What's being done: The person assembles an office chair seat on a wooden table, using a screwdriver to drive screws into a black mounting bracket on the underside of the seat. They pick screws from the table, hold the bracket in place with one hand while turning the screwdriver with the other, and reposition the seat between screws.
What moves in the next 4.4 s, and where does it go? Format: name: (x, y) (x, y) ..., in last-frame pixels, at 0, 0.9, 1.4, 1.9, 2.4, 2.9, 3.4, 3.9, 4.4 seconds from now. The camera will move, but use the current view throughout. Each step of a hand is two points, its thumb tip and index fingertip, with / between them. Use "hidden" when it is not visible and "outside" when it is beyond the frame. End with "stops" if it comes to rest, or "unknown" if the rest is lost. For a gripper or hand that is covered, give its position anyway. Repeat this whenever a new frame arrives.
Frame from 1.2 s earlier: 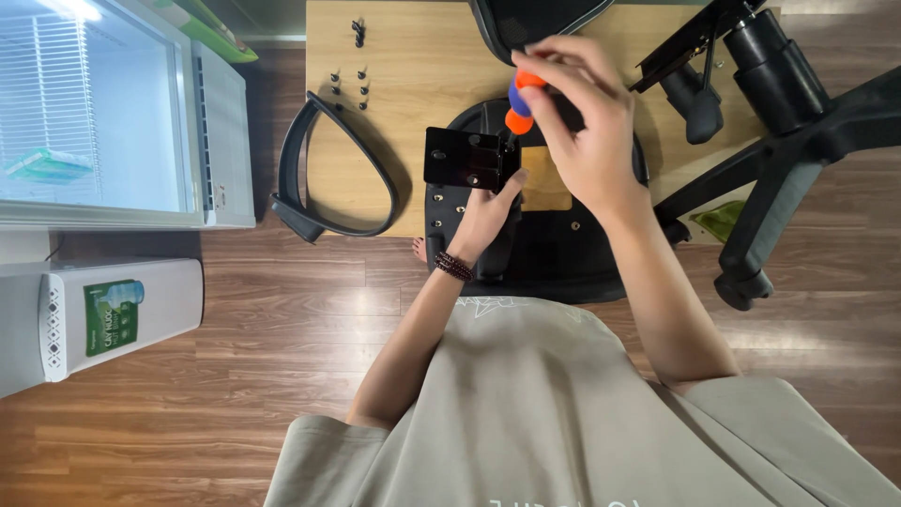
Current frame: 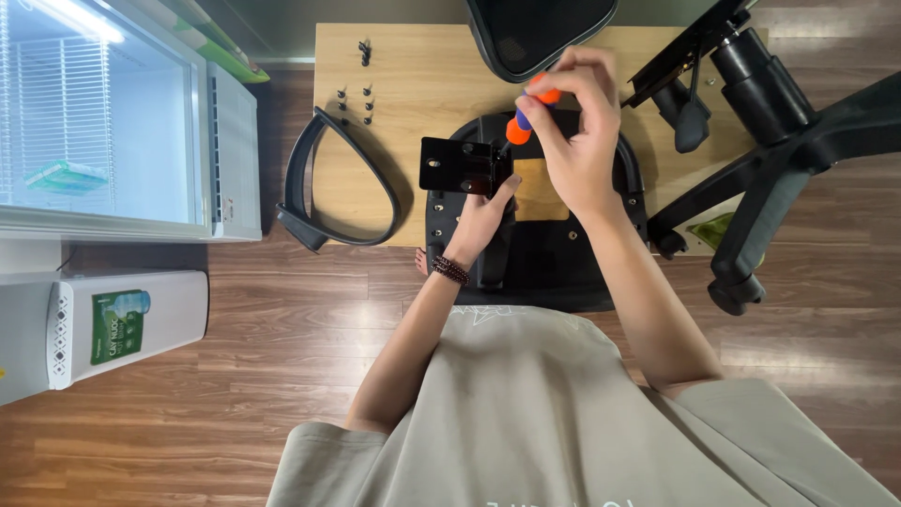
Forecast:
right hand: (521, 102)/(534, 86) (523, 103)/(531, 75) (526, 102)/(533, 65) (540, 86)/(538, 46) (548, 89)/(543, 54) (534, 98)/(548, 80) (529, 101)/(546, 72) (525, 101)/(545, 75) (531, 88)/(536, 56)

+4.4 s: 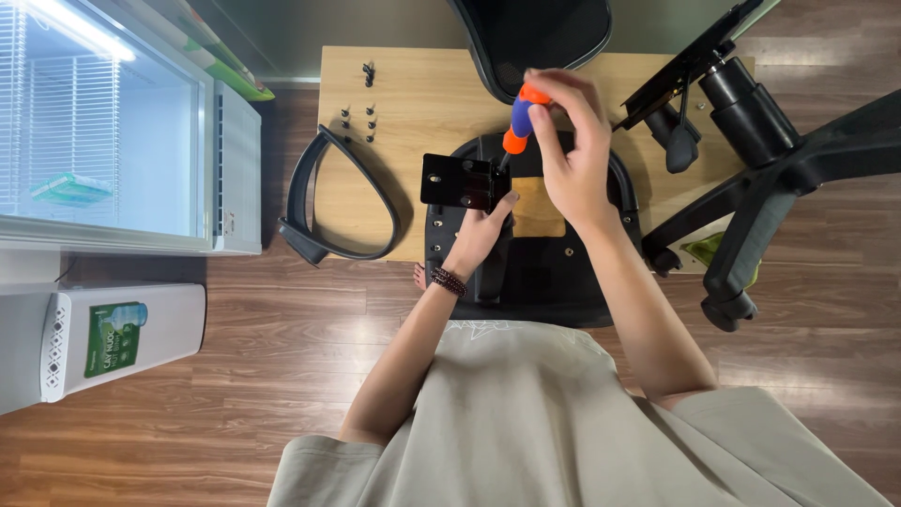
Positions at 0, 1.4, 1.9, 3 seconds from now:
right hand: (527, 108)/(532, 78) (530, 110)/(537, 65) (549, 106)/(552, 66) (531, 126)/(544, 106)

